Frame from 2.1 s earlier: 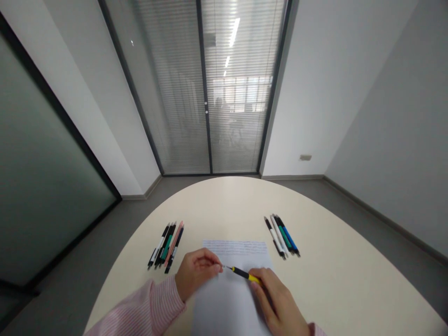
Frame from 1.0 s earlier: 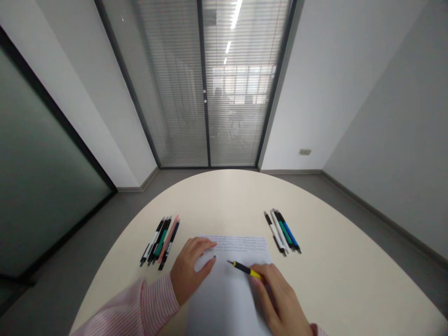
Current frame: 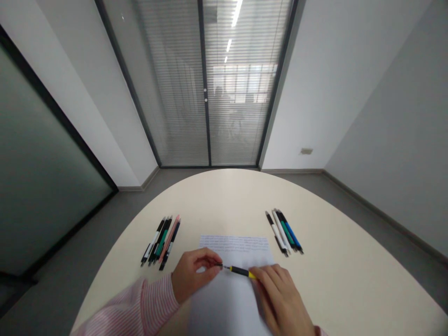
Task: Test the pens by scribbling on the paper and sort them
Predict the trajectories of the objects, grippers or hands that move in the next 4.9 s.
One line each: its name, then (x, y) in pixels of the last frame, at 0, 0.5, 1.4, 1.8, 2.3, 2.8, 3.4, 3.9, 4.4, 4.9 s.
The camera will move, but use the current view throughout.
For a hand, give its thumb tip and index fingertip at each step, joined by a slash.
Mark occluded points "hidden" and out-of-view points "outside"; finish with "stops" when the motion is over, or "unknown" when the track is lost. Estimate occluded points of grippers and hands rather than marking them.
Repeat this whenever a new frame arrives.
black pen tip cone: (220, 265) (221, 268) (223, 274) (224, 270) (220, 268) (224, 272) (219, 264) (224, 269) (224, 271) (223, 274)
left hand: (219, 269)/(221, 264) (219, 271)/(222, 267) (223, 276)/(224, 273) (222, 274)/(224, 271) (219, 271)/(222, 268) (223, 277)/(225, 274) (218, 269)/(220, 264) (221, 272)/(221, 267) (223, 275)/(222, 271) (225, 278)/(225, 275)

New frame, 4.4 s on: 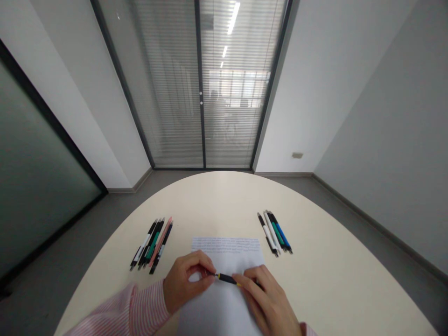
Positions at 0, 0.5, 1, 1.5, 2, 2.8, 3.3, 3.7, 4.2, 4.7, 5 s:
yellow and black pen: (239, 284) (239, 284) (240, 294) (240, 288) (239, 286) (238, 284) (239, 282) (238, 283) (237, 287) (267, 250) (268, 251)
left hand: (214, 279)/(213, 275) (216, 282)/(216, 279) (218, 285)/(218, 283) (216, 283)/(216, 280) (215, 282)/(216, 279) (214, 282)/(215, 279) (214, 281)/(213, 278) (214, 280)/(212, 276) (214, 288)/(211, 282) (209, 300)/(206, 301) (209, 299)/(205, 302)
right hand: (245, 289)/(232, 277) (245, 292)/(230, 276) (236, 301)/(233, 293) (243, 292)/(237, 287) (243, 293)/(236, 285) (242, 290)/(238, 284) (246, 286)/(242, 289) (245, 287)/(243, 291) (245, 293)/(245, 287) (280, 224)/(278, 246) (280, 224)/(279, 250)

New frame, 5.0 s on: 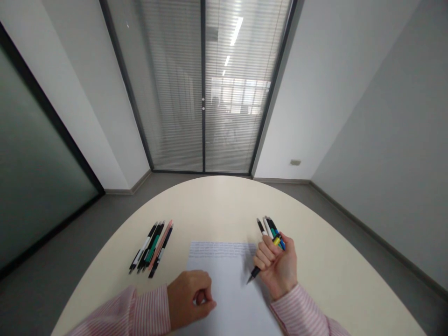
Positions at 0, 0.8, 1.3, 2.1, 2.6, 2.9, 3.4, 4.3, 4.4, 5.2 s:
yellow and black pen: (268, 256) (265, 252) (265, 253) (263, 253) (266, 254) (266, 251) (265, 257) (304, 233) (294, 235) (283, 238)
right hand: (280, 229)/(279, 254) (242, 243)/(245, 246) (242, 245)/(249, 257) (243, 247)/(250, 258) (243, 244)/(251, 255) (262, 231)/(247, 243) (280, 228)/(272, 257) (307, 240)/(312, 238) (298, 241)/(302, 239) (272, 256)/(272, 264)

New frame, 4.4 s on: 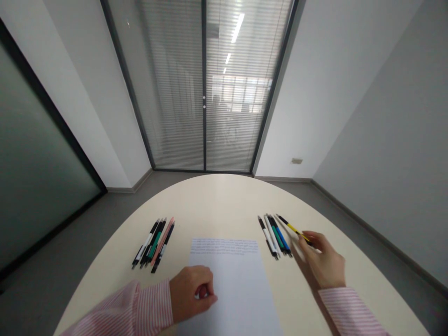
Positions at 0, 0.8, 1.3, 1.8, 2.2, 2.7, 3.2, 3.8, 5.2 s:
yellow and black pen: (295, 231) (284, 234) stops
dark blue pen: (163, 247) (163, 247) (163, 247) (163, 247) (169, 249) (176, 249) (227, 256) (245, 266) (247, 275)
left hand: (210, 297)/(207, 299) (212, 297)/(209, 298) (211, 307)/(210, 310) (173, 226)/(172, 228) (176, 233)/(172, 235) (185, 233)/(186, 225) (213, 254)/(208, 249) (216, 268)/(213, 264) (215, 274)/(218, 273)
right hand: (299, 237)/(303, 235) (273, 252)/(273, 259) (222, 301)/(222, 309) (222, 301)/(224, 310) (222, 301)/(224, 309) (223, 300)/(225, 309) (245, 263)/(239, 254) (243, 265)/(241, 264) (240, 274)/(238, 275)

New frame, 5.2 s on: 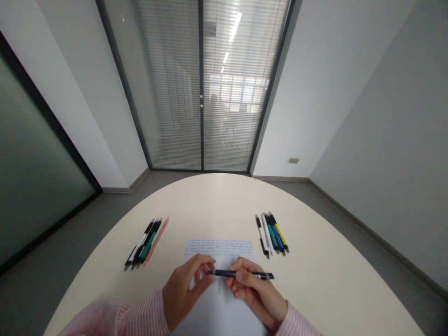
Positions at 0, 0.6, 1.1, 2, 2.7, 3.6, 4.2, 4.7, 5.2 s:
dark blue pen: (242, 274) (242, 272) (244, 269) (251, 272) (249, 281) (253, 276) (250, 287) (252, 276) (252, 276)
silver pen tip cone: hidden (213, 269) (212, 271) (214, 276) (220, 288) (201, 263) stops
left hand: (210, 274)/(213, 273) (209, 269)/(211, 274) (209, 268)/(211, 276) (210, 276)/(213, 278) (217, 287)/(220, 290) (198, 261)/(207, 252) (213, 295)/(222, 295) (206, 267)/(202, 278) (207, 268)/(204, 277)
right hand: (235, 274)/(233, 275) (235, 273)/(230, 269) (232, 272)/(229, 267) (234, 276)/(236, 274) (222, 294)/(226, 295) (226, 282)/(230, 285) (220, 308)/(223, 303) (226, 285)/(226, 287) (232, 281)/(225, 279)

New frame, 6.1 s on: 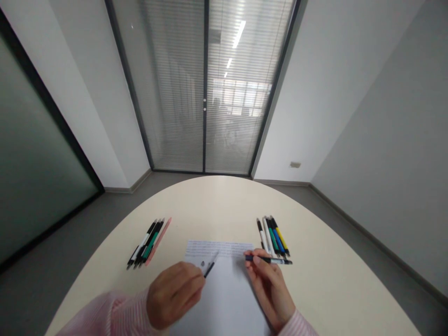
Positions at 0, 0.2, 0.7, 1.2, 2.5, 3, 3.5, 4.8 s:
dark blue pen: (268, 259) (268, 260) (266, 259) (249, 279) (229, 278) (229, 278) (228, 278) (244, 274)
pen ink refill: (211, 267) (216, 271) (216, 274) (211, 275) (211, 275) (211, 275) (211, 275) (196, 248)
left hand: (199, 280)/(206, 282) (208, 301)/(216, 298) (213, 303)/(217, 301) (219, 321)/(227, 320) outside outside outside (188, 242)/(186, 240)
right hand: (254, 257)/(255, 253) (254, 258)/(253, 253) (256, 257)/(255, 253) (243, 275)/(236, 265) unknown

